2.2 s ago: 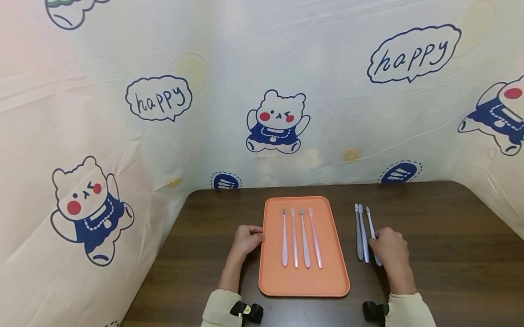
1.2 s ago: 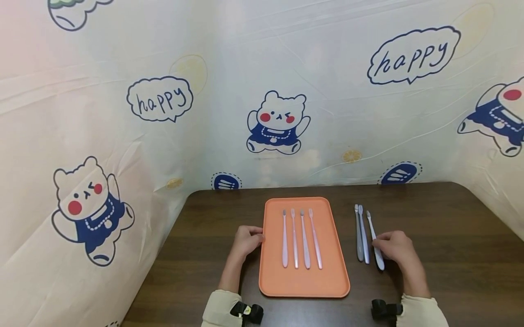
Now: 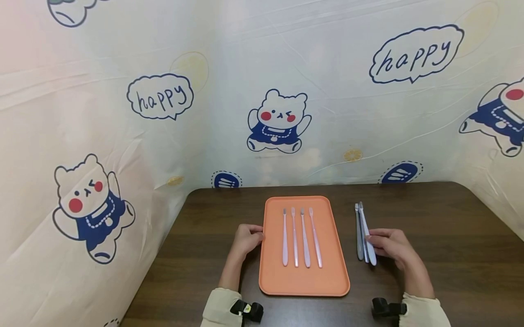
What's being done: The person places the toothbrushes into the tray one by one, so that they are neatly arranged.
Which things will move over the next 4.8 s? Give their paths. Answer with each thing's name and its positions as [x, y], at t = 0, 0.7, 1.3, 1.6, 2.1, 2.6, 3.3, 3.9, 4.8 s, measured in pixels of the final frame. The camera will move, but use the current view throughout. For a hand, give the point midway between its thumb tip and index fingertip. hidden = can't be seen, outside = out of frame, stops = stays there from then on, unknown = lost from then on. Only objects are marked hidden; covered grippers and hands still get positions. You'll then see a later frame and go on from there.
light blue toothbrush: [368, 234] [353, 234] [346, 234] [344, 234] [340, 234] [336, 234] [328, 234] [325, 237] [325, 238]
right hand: [361, 236] [348, 236] [341, 236] [337, 236] [333, 236] [329, 236] [322, 237] [319, 239] [319, 241]

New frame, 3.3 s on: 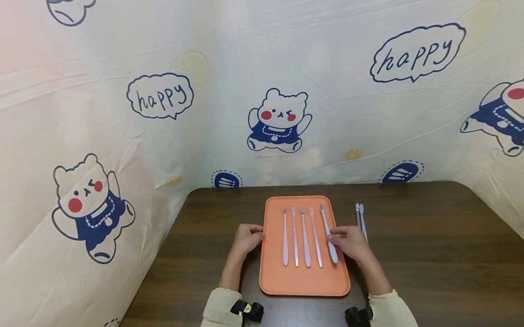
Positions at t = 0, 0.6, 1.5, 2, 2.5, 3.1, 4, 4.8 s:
right hand: [322, 237] [320, 239] [320, 241] [320, 242] [319, 242] [320, 241] [324, 235] [346, 232]

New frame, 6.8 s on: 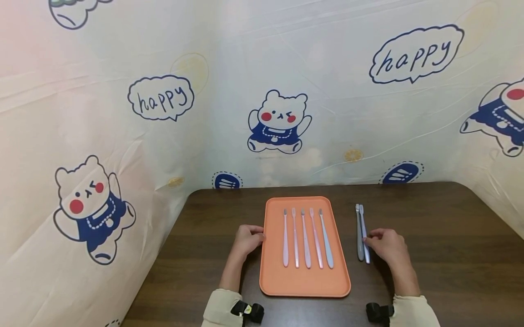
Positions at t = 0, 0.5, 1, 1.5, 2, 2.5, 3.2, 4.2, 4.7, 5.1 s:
lavender toothbrush: [364, 234] [368, 235] [369, 235] [371, 234] [369, 235] [370, 230] [362, 231] [352, 231] [348, 231] [345, 231]
right hand: [362, 238] [363, 237] [363, 239] [365, 238] [363, 238] [364, 233] [357, 234] [346, 234] [342, 234] [340, 235]

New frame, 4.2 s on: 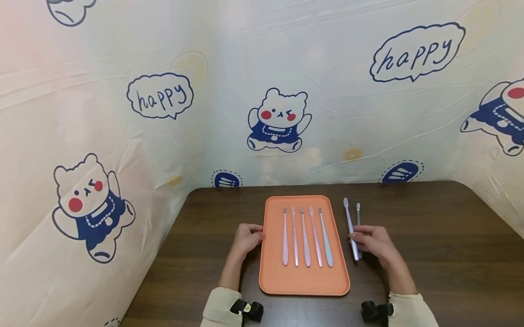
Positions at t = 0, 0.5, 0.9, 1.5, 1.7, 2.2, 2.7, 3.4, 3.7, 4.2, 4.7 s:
lavender toothbrush: [351, 230] [347, 230] [345, 230] [341, 230] [340, 230] [338, 231] [337, 231] stops
right hand: [346, 233] [341, 233] [340, 234] [335, 234] [334, 234] [332, 235] stops

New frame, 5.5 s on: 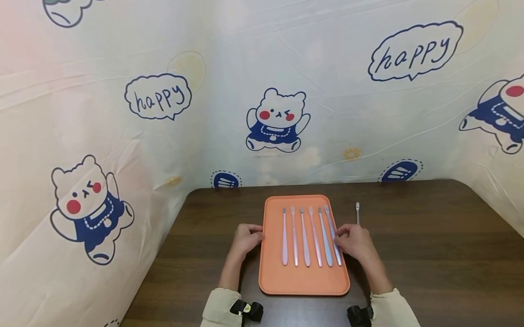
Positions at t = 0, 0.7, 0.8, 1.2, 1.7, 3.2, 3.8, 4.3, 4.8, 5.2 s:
right hand: [328, 238] [330, 236] [330, 236] [334, 234] [342, 233] [353, 234] [355, 234] [355, 235] [353, 234] [350, 232]

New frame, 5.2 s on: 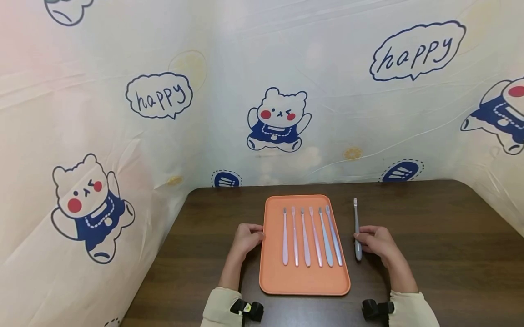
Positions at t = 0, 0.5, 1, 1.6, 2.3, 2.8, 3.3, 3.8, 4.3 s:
gray toothbrush: [357, 230] [350, 227] [346, 227] [341, 227] [337, 228] [333, 228] [329, 231] [324, 233] [323, 235]
right hand: [350, 232] [344, 231] [340, 231] [335, 231] [329, 231] [326, 232] [322, 234] [317, 235] [316, 235]

